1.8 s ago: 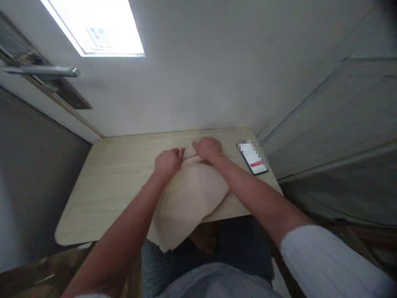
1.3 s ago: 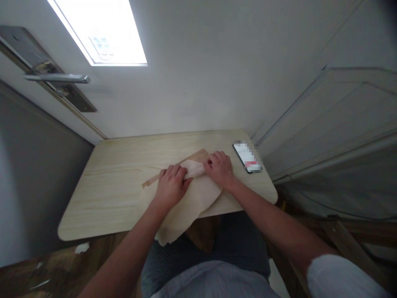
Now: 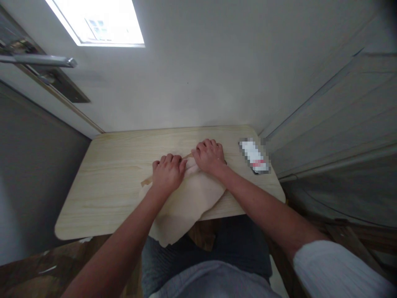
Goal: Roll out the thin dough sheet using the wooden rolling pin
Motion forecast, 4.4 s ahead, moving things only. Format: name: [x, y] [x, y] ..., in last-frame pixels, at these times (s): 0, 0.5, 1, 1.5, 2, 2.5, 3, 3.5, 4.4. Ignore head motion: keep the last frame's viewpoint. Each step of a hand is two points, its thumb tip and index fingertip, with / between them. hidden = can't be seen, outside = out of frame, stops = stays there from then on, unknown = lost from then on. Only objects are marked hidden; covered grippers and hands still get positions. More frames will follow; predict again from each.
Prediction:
wooden rolling pin: [192, 170] [190, 167] [191, 166] [187, 168] [182, 164] [180, 163] [199, 179] [187, 164] [199, 193]
left hand: [186, 162]/[181, 161] [182, 157]/[178, 162] [184, 160]/[177, 159] [180, 168]/[173, 157] [173, 158]/[172, 152] [172, 156]/[171, 151] [198, 199]/[194, 179] [181, 161]/[178, 151] [192, 205]/[193, 193]
right hand: [194, 149]/[199, 150] [190, 146]/[198, 146] [191, 142]/[199, 145] [187, 153]/[190, 148] [181, 146]/[186, 143] [180, 145]/[185, 141] [208, 184]/[211, 165] [187, 151]/[192, 139] [204, 197]/[203, 188]

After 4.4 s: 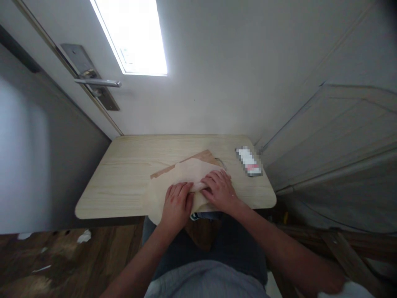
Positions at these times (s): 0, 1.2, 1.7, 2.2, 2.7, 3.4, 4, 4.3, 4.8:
wooden rolling pin: [198, 186] [226, 169] [213, 167] [216, 165] [233, 143] [241, 179] [243, 186] [238, 184] [247, 184]
thin dough sheet: [184, 190] [181, 192] [187, 190] [185, 189] [182, 156] [193, 181] [200, 185] [194, 181] [201, 182]
left hand: [192, 195]/[194, 186] [159, 175]/[157, 180] [169, 176]/[168, 179] [157, 176]/[156, 176] [149, 142]/[146, 142] [173, 205]/[175, 193] [174, 211]/[181, 201] [163, 203]/[170, 193] [173, 208]/[180, 198]
right hand: [202, 191]/[203, 183] [214, 169]/[218, 168] [201, 167]/[199, 162] [208, 172]/[210, 169] [220, 147]/[223, 146] [227, 174]/[227, 173] [232, 183]/[234, 181] [227, 179]/[229, 178] [235, 180]/[238, 179]

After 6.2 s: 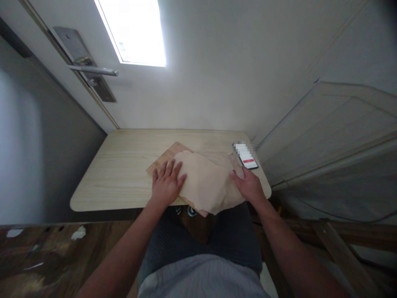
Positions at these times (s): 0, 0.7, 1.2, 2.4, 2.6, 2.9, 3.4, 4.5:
wooden rolling pin: [243, 179] [220, 180] [187, 173] [191, 166] [190, 164] [190, 163] [191, 164] [189, 155]
thin dough sheet: [206, 180] [188, 177] stops
wooden cutting board: [194, 179] [184, 171] stops
left hand: [184, 177]/[182, 164] [191, 175]/[188, 161] [161, 173]/[162, 164] [180, 162]/[178, 152] [180, 158]/[179, 147] [181, 156]/[179, 147] [182, 157]/[183, 146] [183, 141]/[181, 135]
right hand: [232, 173]/[234, 174] [213, 181]/[216, 179] [186, 179]/[184, 172] [197, 156]/[199, 148] [196, 154]/[198, 146] [196, 153]/[200, 147] [197, 157]/[200, 151] [194, 144]/[199, 145]

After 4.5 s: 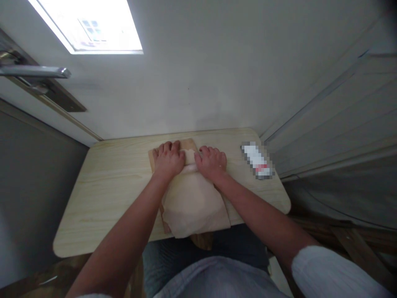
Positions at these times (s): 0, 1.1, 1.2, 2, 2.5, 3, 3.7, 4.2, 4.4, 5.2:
wooden rolling pin: [191, 168] [193, 179] [193, 178] [191, 170] [190, 166] [199, 177] [199, 173] [198, 169] [198, 167] [197, 162]
left hand: [182, 152]/[179, 143] [184, 167]/[179, 157] [184, 166]/[178, 156] [179, 154]/[175, 155] [179, 146]/[175, 151] [190, 156]/[187, 158] [195, 160]/[189, 155] [194, 159]/[189, 156] [193, 156]/[188, 156] [194, 148]/[189, 152]
right hand: [197, 154]/[202, 153] [196, 165]/[202, 158] [196, 163]/[201, 157] [192, 151]/[200, 155] [192, 144]/[201, 149] [205, 166]/[211, 165] [204, 165]/[210, 162] [203, 158]/[209, 160] [203, 156]/[208, 158] [202, 148]/[208, 156]

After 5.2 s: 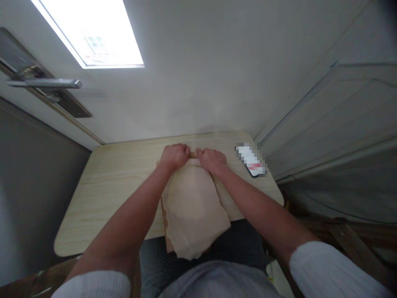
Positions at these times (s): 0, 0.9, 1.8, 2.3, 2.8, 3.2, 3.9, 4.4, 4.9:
wooden rolling pin: [194, 162] [198, 164] [200, 183] [190, 185] [197, 193] [196, 191] [194, 184] [193, 180] [192, 176]
thin dough sheet: [194, 209] [196, 210] [189, 208] [188, 217] stops
left hand: [190, 149]/[186, 153] [188, 174]/[178, 161] [181, 206]/[182, 194] [180, 180]/[173, 170] [182, 189]/[177, 175] [182, 185]/[180, 172] [181, 174]/[179, 174] [182, 168]/[178, 174] [182, 163]/[176, 170]
right hand: [197, 149]/[204, 157] [201, 165]/[210, 169] [213, 193]/[214, 184] [199, 182]/[204, 170] [208, 181]/[209, 171] [204, 177]/[206, 167] [202, 167]/[207, 161] [198, 162]/[208, 160] [197, 156]/[207, 159]

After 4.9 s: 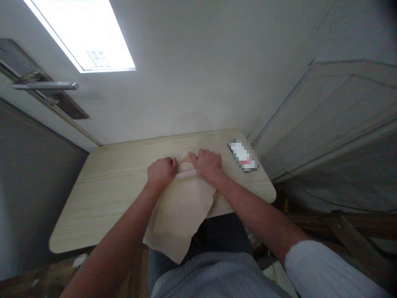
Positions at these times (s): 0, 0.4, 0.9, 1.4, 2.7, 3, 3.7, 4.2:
wooden rolling pin: [186, 173] [192, 174] [189, 172] [188, 169] [187, 162] [186, 160] [191, 169] [195, 185]
left hand: [175, 159]/[171, 168] [185, 167]/[181, 160] [184, 166]/[179, 167] [182, 161]/[179, 163] [181, 147]/[176, 155] [181, 144]/[176, 152] [185, 162]/[181, 154] [194, 192]/[188, 174]
right hand: [190, 153]/[201, 157] [193, 154]/[200, 155] [193, 159]/[199, 156] [192, 155]/[197, 156] [186, 143]/[196, 150] [186, 142]/[195, 148] [195, 157]/[199, 153] [201, 184]/[207, 168]

